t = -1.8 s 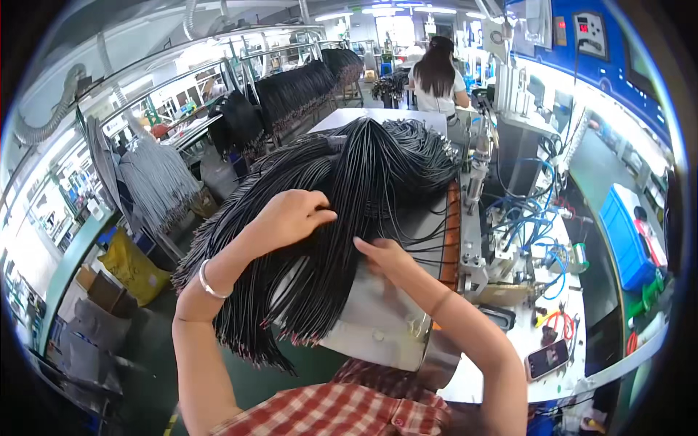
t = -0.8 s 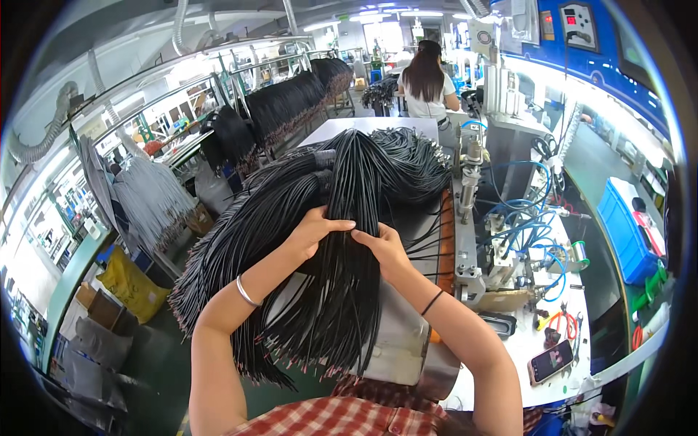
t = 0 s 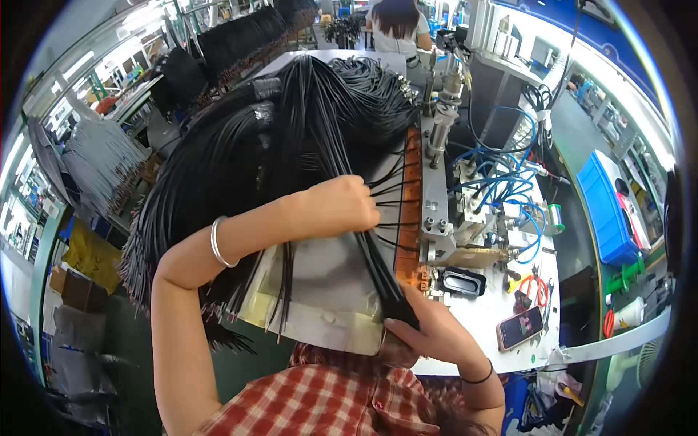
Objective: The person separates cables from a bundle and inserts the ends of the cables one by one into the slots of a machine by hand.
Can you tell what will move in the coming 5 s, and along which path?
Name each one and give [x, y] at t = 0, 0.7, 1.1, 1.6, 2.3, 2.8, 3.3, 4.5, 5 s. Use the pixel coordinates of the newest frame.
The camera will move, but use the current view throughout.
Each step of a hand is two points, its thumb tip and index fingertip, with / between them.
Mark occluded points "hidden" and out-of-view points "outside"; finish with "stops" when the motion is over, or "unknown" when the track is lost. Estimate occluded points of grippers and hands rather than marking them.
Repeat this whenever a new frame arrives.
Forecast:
bunch of black cables: [349, 196] [356, 229] [358, 230] stops
left hand: [353, 218]/[360, 215] [394, 280]/[405, 268] [393, 284]/[408, 269] [388, 288]/[400, 276] [390, 290]/[394, 282] [392, 286]/[401, 274] [394, 286]/[400, 277] [391, 290]/[402, 277] [397, 287]/[401, 277]
right hand: [397, 316]/[398, 284] [473, 290]/[473, 287] [434, 287]/[436, 282] [438, 289]/[438, 287] [434, 284]/[434, 292] [436, 289]/[437, 286] [432, 295]/[434, 294] [436, 288]/[437, 284] [434, 291]/[433, 287]

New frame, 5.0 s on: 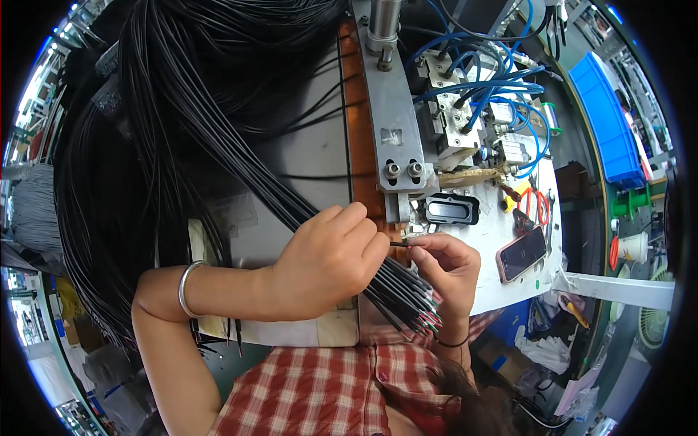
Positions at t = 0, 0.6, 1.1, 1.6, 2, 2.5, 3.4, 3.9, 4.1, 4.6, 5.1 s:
left hand: [360, 264]/[363, 251] [366, 266]/[371, 253] [359, 265]/[362, 254] [355, 262]/[364, 247] [359, 262]/[374, 241] [360, 261]/[360, 255] [360, 258]/[364, 250] [353, 260]/[366, 253] [353, 261]/[363, 254] [357, 262]/[361, 254] [354, 265]/[359, 259]
right hand: [414, 252]/[413, 245] [418, 239]/[420, 243] [419, 235]/[418, 246] [416, 241]/[418, 239] [416, 247]/[417, 237] [414, 261]/[413, 258] [420, 239]/[421, 237] [418, 253]/[419, 244] [423, 251]/[424, 242] [421, 251]/[419, 244] [415, 272]/[411, 269]

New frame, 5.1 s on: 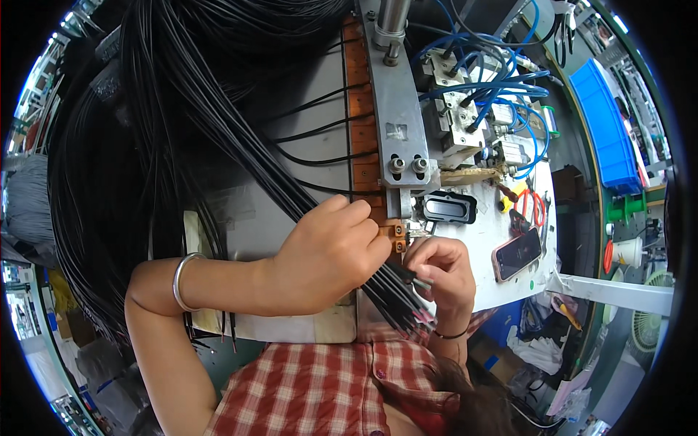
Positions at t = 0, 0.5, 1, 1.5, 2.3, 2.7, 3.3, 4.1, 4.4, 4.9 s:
right hand: [415, 269]/[411, 266] [419, 231]/[419, 236] [414, 241]/[415, 236] [418, 245]/[418, 239] [424, 246]/[421, 238] [418, 259]/[411, 254] [419, 261]/[418, 255] [414, 235]/[416, 236] [415, 244]/[418, 234] [417, 248]/[415, 243]

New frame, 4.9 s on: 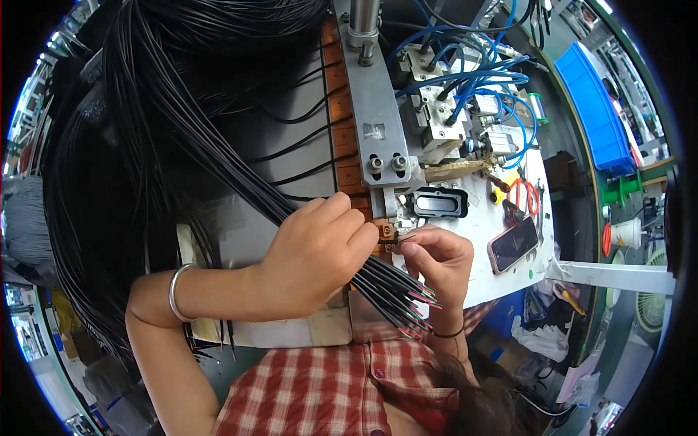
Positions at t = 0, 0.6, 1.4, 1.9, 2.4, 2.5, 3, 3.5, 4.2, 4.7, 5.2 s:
right hand: [405, 245]/[403, 241] [401, 247]/[401, 242] [406, 231]/[404, 237] [405, 242]/[406, 227] [403, 254]/[405, 251] [402, 250]/[404, 247] [401, 234]/[403, 237] [403, 242]/[404, 232] [409, 243]/[411, 243] [403, 230]/[407, 240] [404, 230]/[407, 234]

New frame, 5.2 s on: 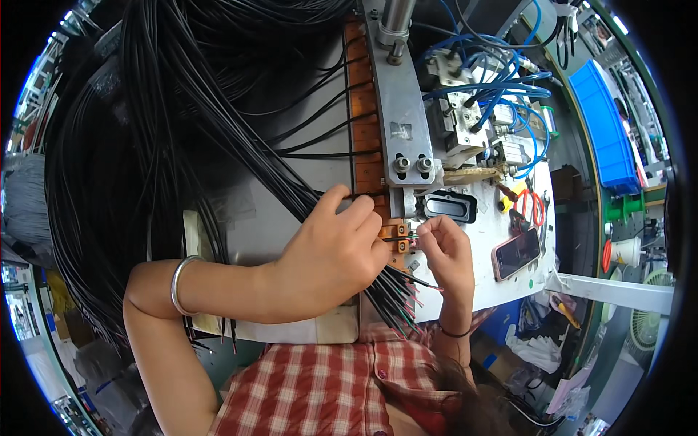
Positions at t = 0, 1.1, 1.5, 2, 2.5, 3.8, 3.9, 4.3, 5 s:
right hand: [416, 232]/[418, 236] [420, 244]/[419, 243] [418, 229]/[417, 236] [416, 244]/[415, 236] [418, 246]/[419, 241] [419, 240]/[421, 229] [411, 245]/[414, 236] [420, 250]/[420, 244] [416, 231]/[416, 236]

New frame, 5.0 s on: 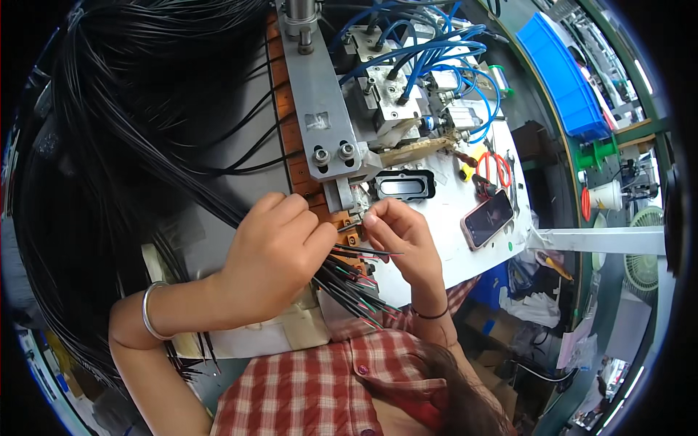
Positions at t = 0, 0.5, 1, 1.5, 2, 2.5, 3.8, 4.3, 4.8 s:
bunch of black cables: [216, 204] [217, 206] [207, 203] [202, 203] [207, 202] [216, 203] [213, 208] [219, 212] [220, 210]
left hand: [302, 257]/[316, 244] [294, 259]/[303, 254] [285, 262]/[297, 254] [301, 256]/[308, 242] [304, 253]/[304, 249] [307, 254]/[321, 241] [299, 260]/[310, 249] [306, 260]/[317, 250] [299, 258]/[313, 247]
right hand: [368, 219]/[370, 223] [374, 221]/[376, 229] [373, 216]/[374, 216] [361, 232]/[361, 219] [364, 231]/[364, 225] [368, 218]/[371, 224] [372, 233]/[371, 226] [373, 228]/[374, 225] [367, 223]/[366, 230]

